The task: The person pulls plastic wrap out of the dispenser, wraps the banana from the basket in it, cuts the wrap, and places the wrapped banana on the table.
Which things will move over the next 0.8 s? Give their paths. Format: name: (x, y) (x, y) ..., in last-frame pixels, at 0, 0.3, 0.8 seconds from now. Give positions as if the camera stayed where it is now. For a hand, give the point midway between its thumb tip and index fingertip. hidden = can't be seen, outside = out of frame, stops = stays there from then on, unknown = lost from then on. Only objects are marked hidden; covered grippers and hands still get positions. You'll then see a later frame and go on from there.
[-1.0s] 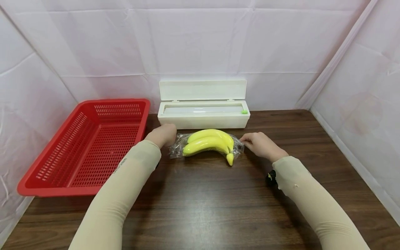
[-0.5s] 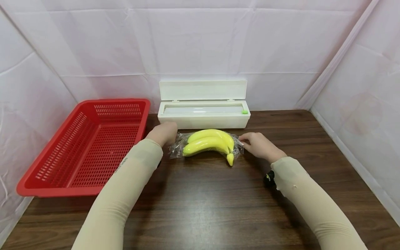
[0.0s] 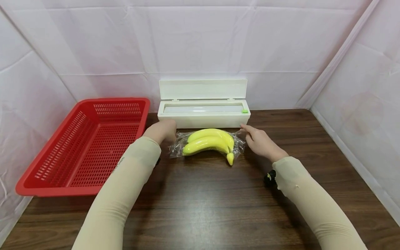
left hand: (173, 137) (180, 134) (198, 130)
right hand: (243, 128) (240, 128) (233, 133)

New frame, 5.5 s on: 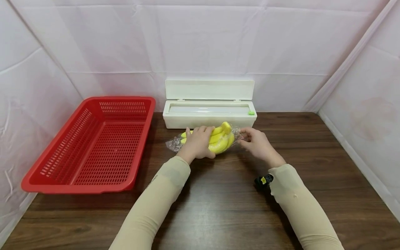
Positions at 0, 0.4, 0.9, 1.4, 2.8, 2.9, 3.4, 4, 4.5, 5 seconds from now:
right hand: (238, 137) (237, 137) (239, 137) (239, 136) (232, 130) stops

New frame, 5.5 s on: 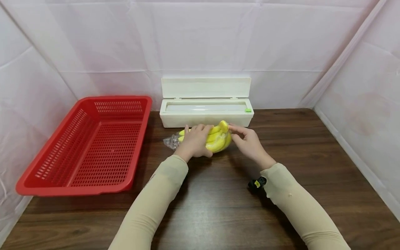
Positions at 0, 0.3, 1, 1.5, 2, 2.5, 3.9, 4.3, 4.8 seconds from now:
right hand: (230, 129) (230, 130) (229, 130) (229, 131) (225, 129) (226, 124) (218, 117) (216, 117) (215, 116)

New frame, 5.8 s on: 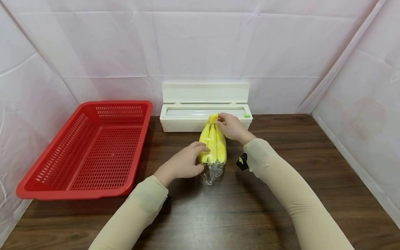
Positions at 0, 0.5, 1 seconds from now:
left hand: (208, 156) (209, 166) (211, 167)

